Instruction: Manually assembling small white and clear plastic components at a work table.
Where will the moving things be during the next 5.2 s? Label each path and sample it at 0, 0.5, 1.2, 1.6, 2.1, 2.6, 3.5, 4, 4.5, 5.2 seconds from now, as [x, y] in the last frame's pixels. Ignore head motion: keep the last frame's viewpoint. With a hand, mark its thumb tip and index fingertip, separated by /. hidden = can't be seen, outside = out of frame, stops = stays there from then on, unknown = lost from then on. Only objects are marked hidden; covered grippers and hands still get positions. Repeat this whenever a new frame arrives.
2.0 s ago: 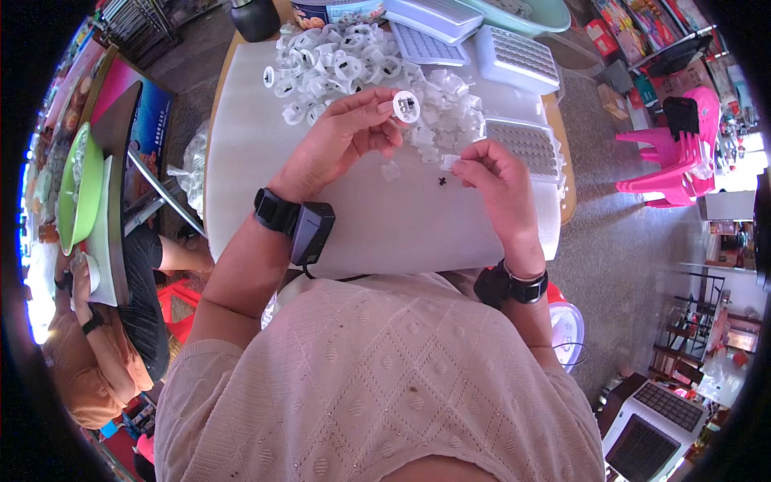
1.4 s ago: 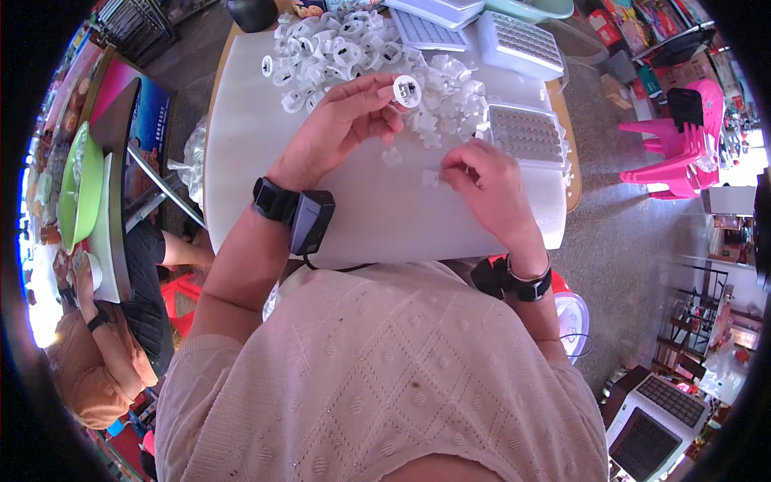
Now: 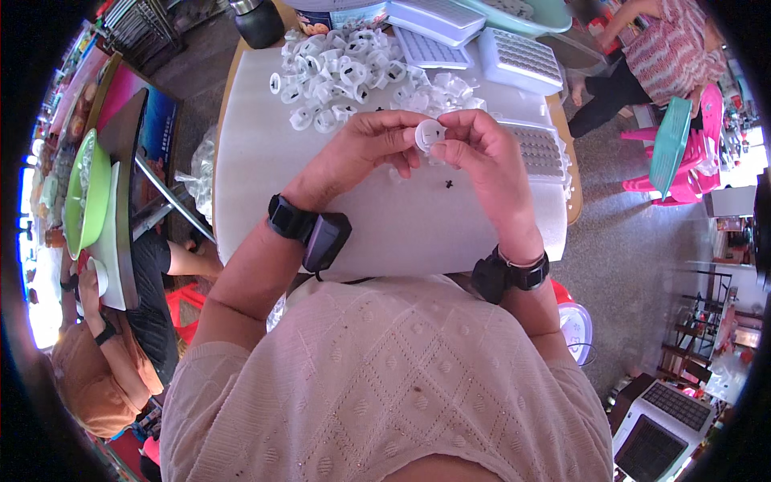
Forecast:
white round plastic ring housing: hidden hidden hidden hidden hidden hidden hidden hidden [351, 127] [435, 108]
left hand: [414, 132]/[434, 128] [418, 137]/[427, 119] [421, 141]/[429, 122] [415, 137]/[420, 125] [419, 137]/[425, 120] [412, 125]/[419, 115] [361, 88]/[373, 85] [379, 109]/[378, 95] [347, 126]/[348, 111] [415, 98]/[436, 94]
right hand: [436, 146]/[442, 130] [432, 141]/[441, 124] [439, 138]/[438, 134] [432, 140]/[433, 133] [429, 137]/[433, 129] [444, 135]/[448, 126] [413, 138]/[408, 126] [437, 113]/[440, 108] [445, 113]/[447, 110] [452, 112]/[448, 97]

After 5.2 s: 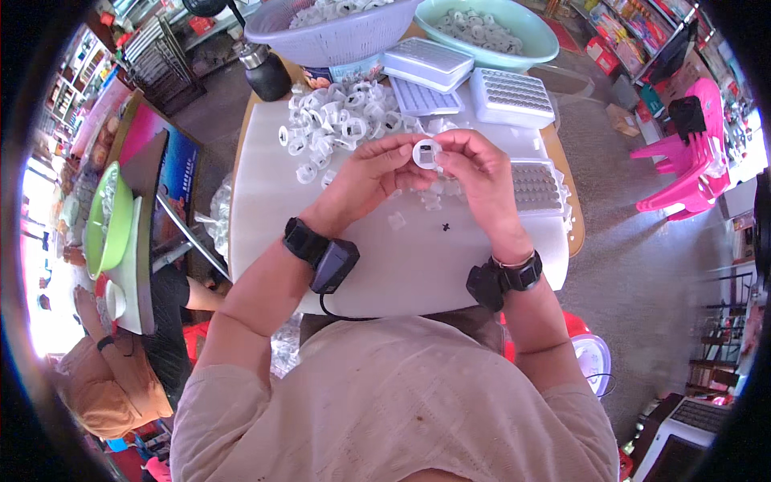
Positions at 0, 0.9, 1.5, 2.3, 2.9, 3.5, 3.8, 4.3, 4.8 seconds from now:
white round plastic ring housing: [426, 153] [427, 163] [428, 165] [413, 152] [421, 159] [429, 169] [435, 179] [414, 150] [421, 160]
small silver button battery: hidden hidden hidden hidden hidden [434, 171] [437, 179] [417, 154] [423, 164]
left hand: [407, 146]/[427, 140] [407, 158]/[437, 146] [410, 159]/[438, 148] [397, 151]/[418, 141] [403, 154]/[425, 147] [411, 167]/[435, 156] [418, 175]/[441, 166] [401, 148]/[428, 143] [405, 151]/[430, 151]
right hand: [442, 156]/[437, 142] [458, 156]/[449, 147] [463, 156]/[450, 149] [468, 150]/[467, 144] [534, 194]/[534, 191] [444, 176]/[448, 169] [441, 184]/[447, 175] [531, 192]/[531, 188] [509, 198]/[508, 193]

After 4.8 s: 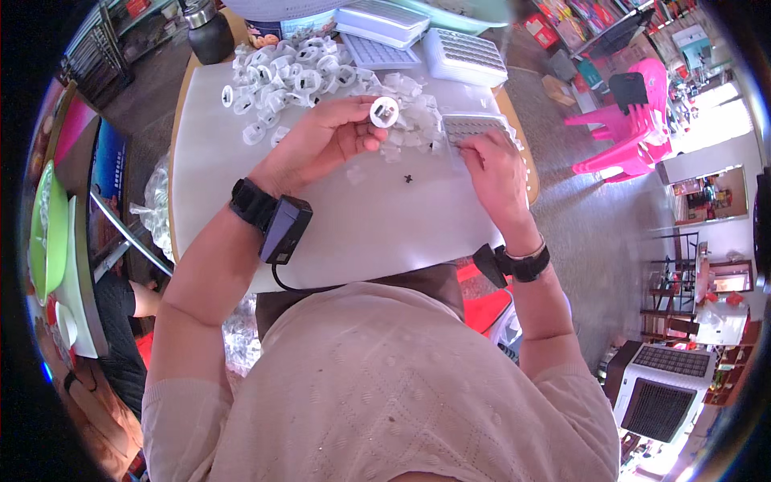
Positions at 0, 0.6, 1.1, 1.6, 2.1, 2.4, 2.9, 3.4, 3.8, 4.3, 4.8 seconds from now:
white round plastic ring housing: [384, 112] [396, 122] [388, 118] [372, 122] [372, 131] [372, 126] [382, 114] [370, 116] [374, 113] [377, 117] [378, 110]
left hand: [369, 102]/[393, 103] [378, 116]/[401, 113] [376, 112]/[395, 112] [364, 120]/[384, 117] [363, 123]/[383, 119] [362, 116]/[381, 115] [362, 110]/[379, 106] [365, 117]/[380, 110] [362, 109]/[377, 108] [362, 102]/[382, 108] [367, 109]/[382, 103]
right hand: [469, 152]/[468, 147] [412, 130]/[415, 124] [402, 118]/[403, 114] [389, 119]/[391, 116] [384, 127]/[386, 117] [386, 120]/[384, 116] [390, 113]/[392, 93] [386, 125]/[386, 101] [384, 126]/[388, 93] [398, 111]/[407, 88] [395, 109]/[391, 104]

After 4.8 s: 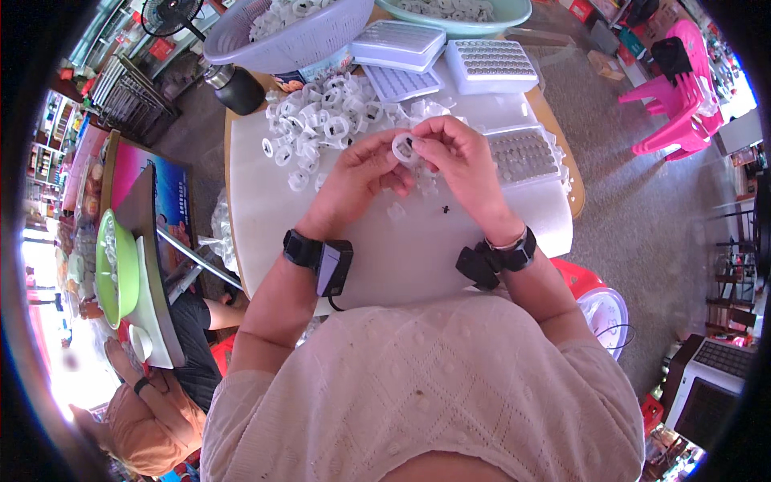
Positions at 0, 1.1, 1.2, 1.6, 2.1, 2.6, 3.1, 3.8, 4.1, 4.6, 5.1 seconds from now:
white round plastic ring housing: [405, 147] [391, 138] [391, 139] [392, 139] [397, 140] [409, 153] [412, 156] [422, 157] [425, 154] [414, 160] [443, 53]
small clear plastic cover: hidden hidden hidden [454, 190] [448, 188] [417, 159] [412, 156] [422, 157] [425, 154] [414, 159] hidden
left hand: [393, 149]/[409, 137] [375, 141]/[390, 130] [376, 142]/[391, 133] [375, 141]/[392, 133] [379, 144]/[394, 132] [393, 156]/[410, 138] [399, 158]/[417, 146] [414, 164]/[418, 149] [420, 162]/[420, 150] [413, 168]/[411, 155] [378, 136]/[385, 131]
right hand: [420, 144]/[417, 138] [479, 176]/[476, 167] [476, 178]/[474, 170] [467, 184]/[461, 180] [459, 191]/[458, 185] [437, 164]/[434, 156] [429, 159]/[427, 147] [433, 165]/[432, 153] [436, 161]/[435, 156] [429, 167]/[430, 155] [453, 67]/[452, 45]

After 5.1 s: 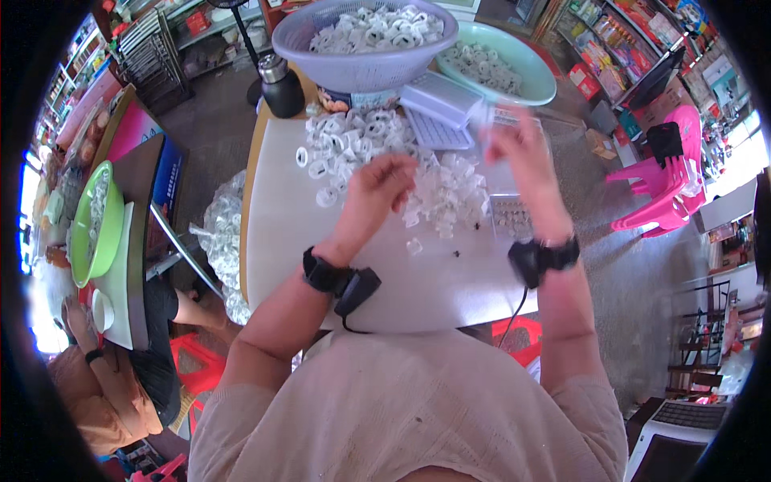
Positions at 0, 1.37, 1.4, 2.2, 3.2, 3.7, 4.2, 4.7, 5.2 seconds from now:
pile of white plastic ring housings: [354, 145] [374, 149] [374, 151] [361, 165] stops
left hand: [413, 175]/[418, 172] [366, 163]/[355, 146] [368, 168]/[356, 150] [372, 251]/[368, 237] [422, 172]/[433, 161] [419, 177]/[436, 167] [421, 176]/[436, 166] [424, 180]/[444, 174] [422, 177]/[442, 177]
right hand: [490, 133]/[492, 113] [445, 172]/[440, 167] [445, 172]/[440, 167] [427, 188]/[428, 184] [447, 178]/[442, 165] [453, 182]/[450, 163] [452, 183]/[449, 164] [454, 179]/[450, 168] [450, 181]/[444, 171]

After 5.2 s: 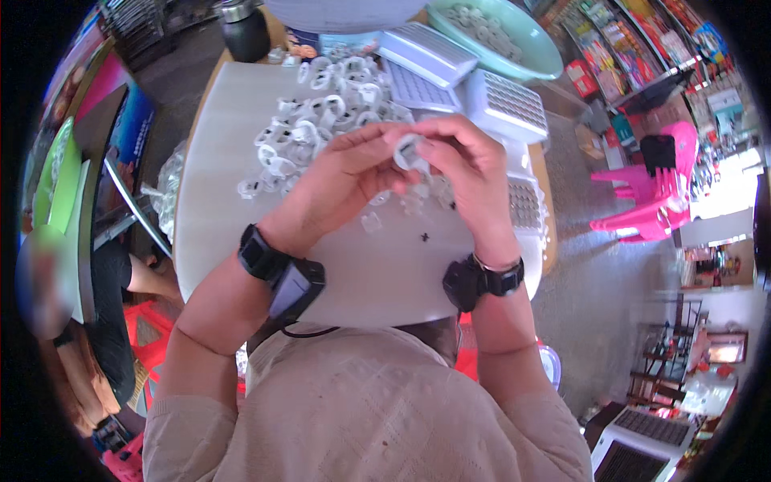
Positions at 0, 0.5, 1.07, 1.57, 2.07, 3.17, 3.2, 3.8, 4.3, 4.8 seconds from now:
white round plastic ring housing: [411, 152] [411, 139] [428, 174] [436, 187] [441, 205] [441, 199] [441, 199] [441, 201] [435, 210] [438, 209]
small silver button battery: hidden hidden hidden [447, 188] [443, 206] [440, 203] [440, 203] hidden hidden hidden
small silver button battery: hidden hidden hidden hidden hidden [455, 200] [451, 200] [443, 201] [439, 209] hidden
left hand: [389, 134]/[415, 137] [385, 126]/[414, 119] [407, 165]/[436, 153] [418, 178]/[446, 165] [431, 195]/[453, 188] [425, 192]/[450, 181] [425, 193]/[450, 182] [429, 193]/[451, 181] [428, 205]/[449, 193] [431, 201]/[447, 197]
right hand: [425, 143]/[418, 130] [524, 171]/[519, 163] [503, 195]/[501, 186] [457, 195]/[461, 187] [455, 204]/[459, 189] [464, 209]/[472, 202] [458, 209]/[465, 202] [450, 202]/[453, 189] [443, 214]/[448, 206] [442, 212]/[444, 203]

